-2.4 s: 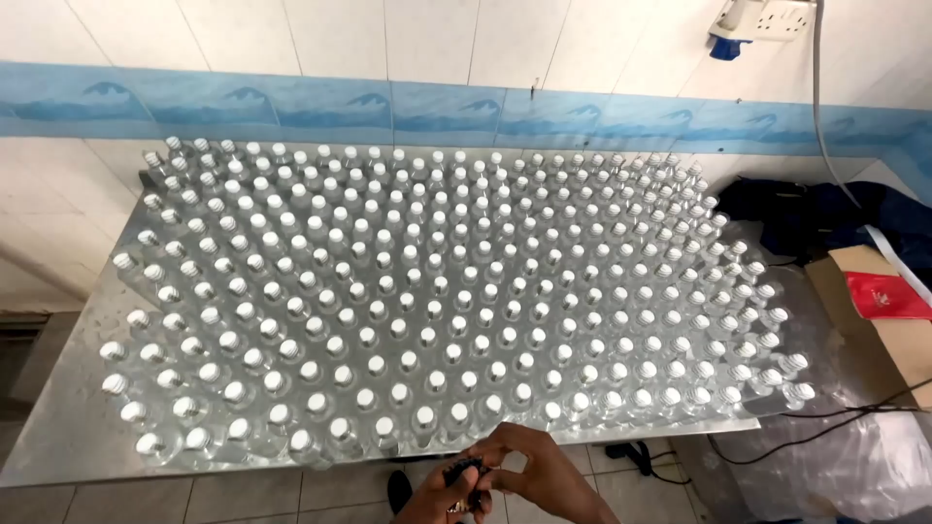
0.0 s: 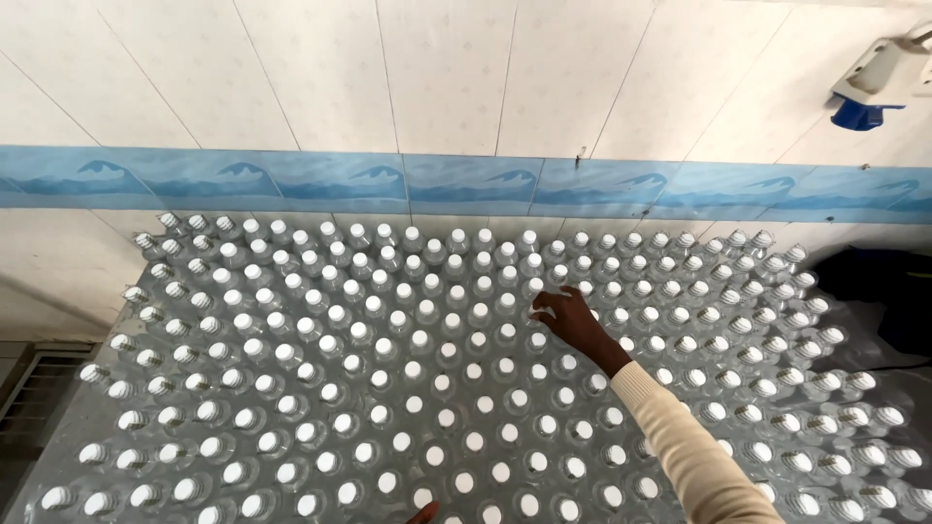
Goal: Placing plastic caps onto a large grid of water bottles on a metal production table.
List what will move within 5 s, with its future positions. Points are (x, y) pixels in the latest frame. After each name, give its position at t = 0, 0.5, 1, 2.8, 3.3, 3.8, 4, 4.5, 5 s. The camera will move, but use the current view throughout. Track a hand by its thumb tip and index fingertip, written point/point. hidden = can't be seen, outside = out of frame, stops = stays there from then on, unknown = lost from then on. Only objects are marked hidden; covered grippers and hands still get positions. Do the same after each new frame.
bunch of printed plastic cap seals: hidden hidden hidden hidden hidden hidden (464, 510) (450, 519) outside
clear plastic cap seal: hidden hidden hidden (524, 265) (539, 285) (531, 314) (531, 314) (531, 314) hidden
clear plastic cap seal: hidden hidden hidden hidden hidden hidden hidden (454, 488) (391, 359)
right hand: (530, 314)/(534, 306) (535, 322)/(527, 306) (532, 333)/(522, 311) (528, 267)/(518, 260) (537, 283)/(535, 278) (525, 317)/(520, 297) (483, 452)/(475, 429) (452, 480)/(446, 469) (396, 356)/(389, 349)

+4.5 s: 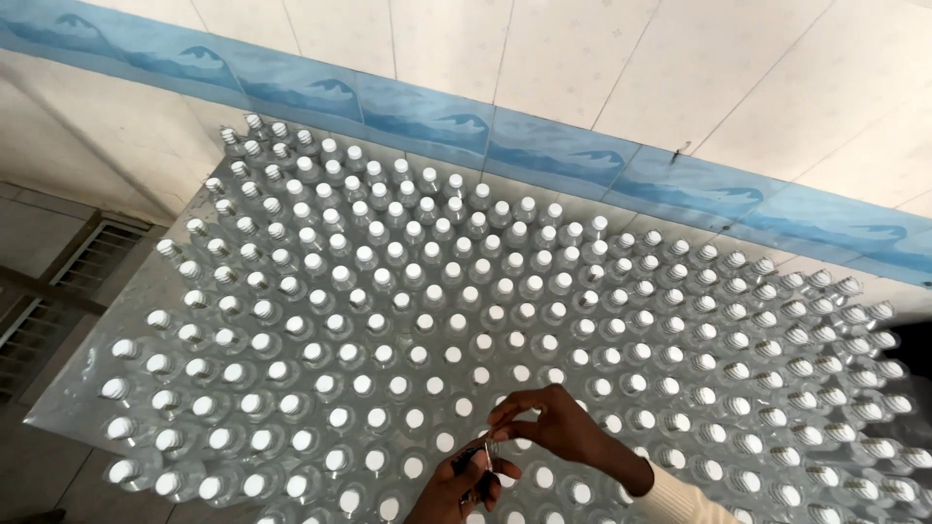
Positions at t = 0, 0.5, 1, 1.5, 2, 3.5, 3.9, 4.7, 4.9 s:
bunch of printed plastic cap seals: (475, 467) (425, 473) (404, 484) (402, 479) (415, 479) (387, 476) (414, 470) (398, 478) (398, 474)
clear plastic cap seal: (488, 440) (447, 305) (456, 324) hidden hidden hidden hidden hidden hidden
clear plastic cap seal: hidden hidden hidden hidden hidden hidden (411, 445) (494, 284) (499, 285)
left hand: (481, 449)/(501, 444) (421, 452)/(444, 439) (400, 464)/(424, 449) (399, 460)/(425, 441) (420, 463)/(448, 452) (385, 455)/(409, 432) (418, 457)/(450, 448) (399, 462)/(420, 439) (399, 458)/(420, 435)
right hand: (493, 432)/(488, 420) (452, 304)/(446, 295) (454, 328)/(455, 321) (443, 360)/(431, 334) (430, 448)/(418, 433) (445, 338)/(437, 316) (421, 450)/(411, 443) (498, 276)/(492, 270) (501, 289)/(501, 279)

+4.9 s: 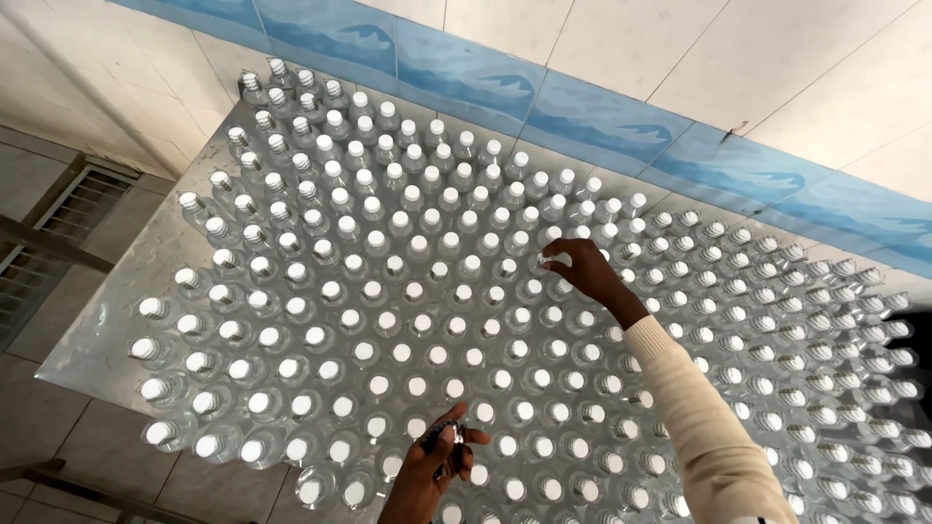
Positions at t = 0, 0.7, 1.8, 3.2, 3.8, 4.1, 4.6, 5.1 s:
bunch of printed plastic cap seals: (446, 444) (463, 437) (467, 448) (482, 477) (504, 479) (450, 489) (348, 469) (271, 437)
clear plastic cap seal: hidden hidden (577, 246) (579, 263) (597, 285) hidden hidden hidden
clear plastic cap seal: hidden hidden hidden hidden hidden (468, 471) (393, 436) (456, 255)
left hand: (449, 429)/(464, 406) (467, 419)/(481, 398) (470, 434)/(484, 414) (488, 456)/(497, 433) (508, 466)/(523, 449) (459, 482)/(487, 472) (354, 457)/(393, 446) (275, 424)/(310, 402)
right hand: (543, 264)/(542, 254) (527, 302)/(519, 288) (570, 241)/(568, 235) (568, 270)/(565, 239) (525, 468)/(510, 438) (466, 478)/(462, 458) (398, 424)/(399, 414) (457, 243)/(457, 235)

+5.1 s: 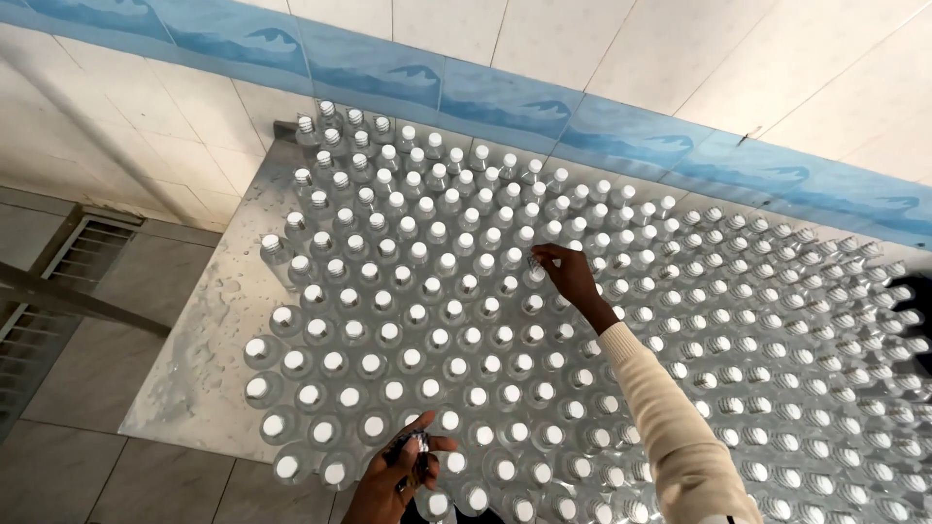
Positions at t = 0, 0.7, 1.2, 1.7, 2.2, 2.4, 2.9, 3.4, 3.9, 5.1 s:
bunch of printed plastic cap seals: (409, 453) (439, 434) (492, 419) (488, 418) (444, 435) (452, 432) (464, 425) (495, 417) stops
clear plastic cap seal: hidden hidden hidden (528, 350) (550, 246) (550, 250) (551, 248) hidden hidden hidden
clear plastic cap seal: hidden hidden hidden hidden hidden hidden hidden (516, 376) (550, 281) (577, 243)
left hand: (415, 440)/(431, 417) (441, 420)/(455, 400) (497, 404)/(512, 386) (495, 403)/(505, 388) (448, 418)/(455, 399) (453, 415)/(462, 396) (466, 404)/(475, 389) (502, 403)/(519, 398) (495, 401)/(505, 385) (496, 405)/(504, 391)
right hand: (537, 256)/(533, 249) (535, 279)/(531, 264) (507, 404)/(495, 382) (533, 345)/(525, 335) (553, 239)/(547, 233) (550, 252)/(552, 245) (546, 270)/(544, 250) (513, 395)/(504, 383) (549, 300)/(538, 291) (571, 253)/(571, 240)

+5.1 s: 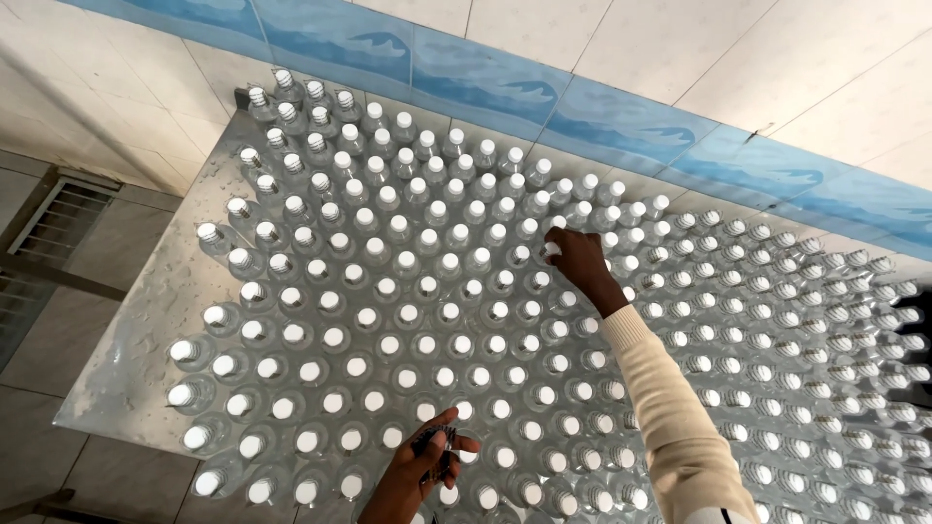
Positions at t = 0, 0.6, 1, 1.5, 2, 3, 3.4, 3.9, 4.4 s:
bunch of printed plastic cap seals: (435, 451) (456, 447) (458, 455) (424, 443) (404, 449) (452, 420) (479, 438) (461, 438) (426, 442)
clear plastic cap seal: hidden hidden (468, 443) (516, 258) (530, 221) (535, 224) (535, 224) (535, 224) hidden
clear plastic cap seal: hidden hidden hidden hidden hidden hidden (495, 418) (564, 291) (584, 223)
left hand: (439, 433)/(454, 413) (457, 431)/(481, 415) (466, 444)/(491, 431) (426, 437)/(446, 413) (406, 437)/(424, 414) (456, 409)/(473, 388) (490, 427)/(510, 421) (468, 425)/(483, 402) (430, 429)/(444, 405)
right hand: (548, 257)/(549, 243) (469, 443)/(458, 415) (475, 439)/(470, 429) (518, 262)/(512, 254) (533, 219)/(529, 212) (473, 403)/(461, 377) (496, 430)/(489, 407) (566, 295)/(564, 286) (586, 224)/(586, 212)

